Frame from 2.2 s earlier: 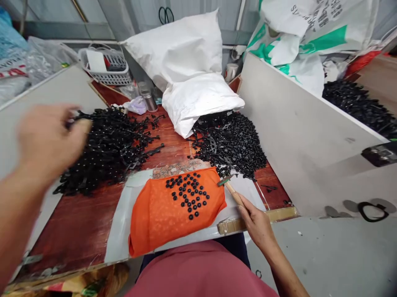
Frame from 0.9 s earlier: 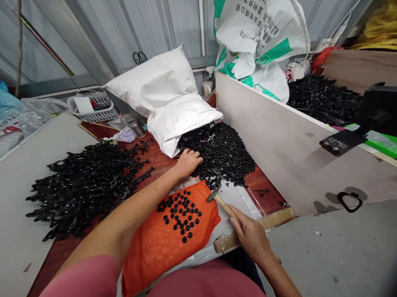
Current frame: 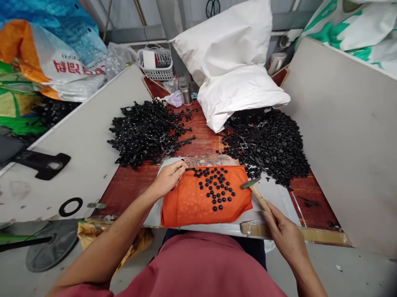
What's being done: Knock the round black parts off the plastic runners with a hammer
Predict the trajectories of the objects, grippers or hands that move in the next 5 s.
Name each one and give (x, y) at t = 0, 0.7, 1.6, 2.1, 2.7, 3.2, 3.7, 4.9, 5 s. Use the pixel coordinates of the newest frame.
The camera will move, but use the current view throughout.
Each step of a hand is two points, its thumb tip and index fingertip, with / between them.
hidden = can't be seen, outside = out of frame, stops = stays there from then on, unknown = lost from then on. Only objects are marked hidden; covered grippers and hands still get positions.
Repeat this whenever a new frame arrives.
wooden-handled hammer with green head: (263, 204) (264, 203) (264, 203) (264, 203) (270, 200) (245, 202) (245, 203) (233, 199) (229, 197)
black plastic runner: (188, 169) (186, 171) (186, 170) (187, 171) (187, 171) (193, 183) stops
left hand: (186, 168)/(187, 171) (188, 172)/(188, 175) (188, 171)/(188, 179) (189, 173)/(188, 180) (190, 174)/(187, 179) (195, 185)/(191, 193) stops
right hand: (265, 211)/(264, 200) (265, 212)/(264, 201) (265, 211)/(264, 201) (265, 211)/(264, 201) (269, 210)/(270, 196) (248, 211)/(245, 197) (247, 212)/(245, 198) (239, 209)/(234, 194) (236, 207)/(231, 193)

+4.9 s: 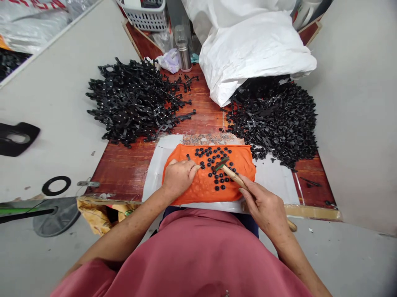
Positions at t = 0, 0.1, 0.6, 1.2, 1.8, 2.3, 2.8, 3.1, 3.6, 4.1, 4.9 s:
wooden-handled hammer with green head: (238, 180) (234, 178) (230, 173) (232, 174) (255, 182) (256, 181) (255, 182) (255, 182) (255, 181) (248, 181) (224, 178)
right hand: (244, 189)/(239, 175) (241, 188)/(235, 174) (234, 184)/(231, 168) (236, 184)/(233, 168) (256, 192)/(257, 178) (257, 191)/(257, 177) (257, 192)/(257, 177) (256, 191)/(256, 177) (256, 191)/(256, 177) (252, 192)/(250, 176) (232, 186)/(226, 172)

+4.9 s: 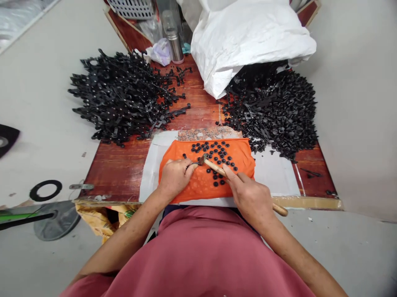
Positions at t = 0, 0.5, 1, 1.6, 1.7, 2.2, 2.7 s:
wooden-handled hammer with green head: (223, 172) (227, 173) (240, 176) (238, 177) (239, 176) (232, 164) (223, 164)
left hand: (195, 164)/(191, 169) (188, 164)/(194, 165) (189, 159)/(187, 169) (195, 158)/(189, 169) stops
right hand: (232, 181)/(225, 166) (232, 182)/(227, 166) (246, 188)/(243, 171) (245, 188)/(241, 171) (245, 188)/(241, 172) (237, 174)/(232, 156) (229, 175)/(224, 158)

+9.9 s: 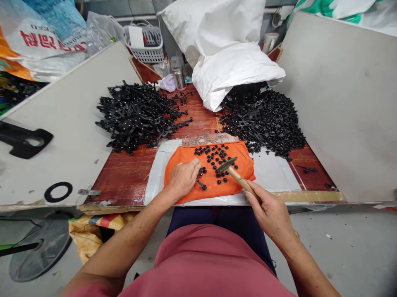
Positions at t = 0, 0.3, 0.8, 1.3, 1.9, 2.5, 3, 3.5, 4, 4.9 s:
wooden-handled hammer with green head: (243, 183) (242, 184) (227, 179) (226, 178) (224, 179) (237, 180) (262, 183) (270, 182) (270, 184) (273, 182)
black plastic runner: (200, 181) (200, 182) (200, 181) (200, 182) (216, 201) (211, 190) (156, 129) hidden hidden hidden
black plastic runner: hidden hidden hidden hidden hidden hidden hidden hidden (234, 88) (198, 182)
left hand: (199, 165)/(199, 171) (200, 167)/(198, 173) (197, 166)/(197, 163) (196, 166)/(196, 165) (213, 188)/(213, 180) (206, 182)/(205, 178) (157, 138)/(150, 123) (220, 118)/(221, 120) (238, 94)/(235, 95) (203, 173)/(198, 183)
right hand: (249, 192)/(243, 180) (248, 193)/(242, 180) (237, 188)/(230, 172) (234, 188)/(226, 171) (219, 190)/(216, 187) (227, 191)/(227, 188) (256, 191)/(252, 188) (268, 187)/(261, 181) stops

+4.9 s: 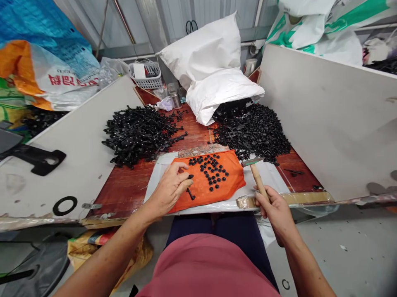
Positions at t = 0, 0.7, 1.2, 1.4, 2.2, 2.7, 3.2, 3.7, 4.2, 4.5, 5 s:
wooden-handled hammer with green head: (261, 186) (259, 186) (257, 185) (255, 185) (254, 185) (244, 193) (232, 201) (239, 195) (242, 197) (243, 198) (234, 199)
black plastic runner: (189, 188) (202, 198) (202, 202) (202, 202) (203, 202) (204, 202) (204, 201) (204, 198) (203, 199) (205, 201) (204, 202)
left hand: (192, 179)/(189, 189) (205, 187)/(201, 197) (205, 187)/(201, 197) (205, 187)/(201, 196) (206, 187)/(201, 197) (207, 188)/(202, 198) (208, 189)/(204, 197) (207, 187)/(202, 198) (206, 187)/(202, 199) (208, 189)/(202, 200) (210, 190)/(202, 200)
right hand: (255, 192)/(253, 187) (254, 193)/(252, 189) (255, 192)/(251, 189) (254, 193)/(250, 187) (253, 192)/(250, 186) (252, 205)/(245, 187) (242, 209)/(235, 192) (247, 206)/(241, 187) (249, 210)/(244, 191) (249, 209)/(245, 191) (246, 207)/(237, 190)

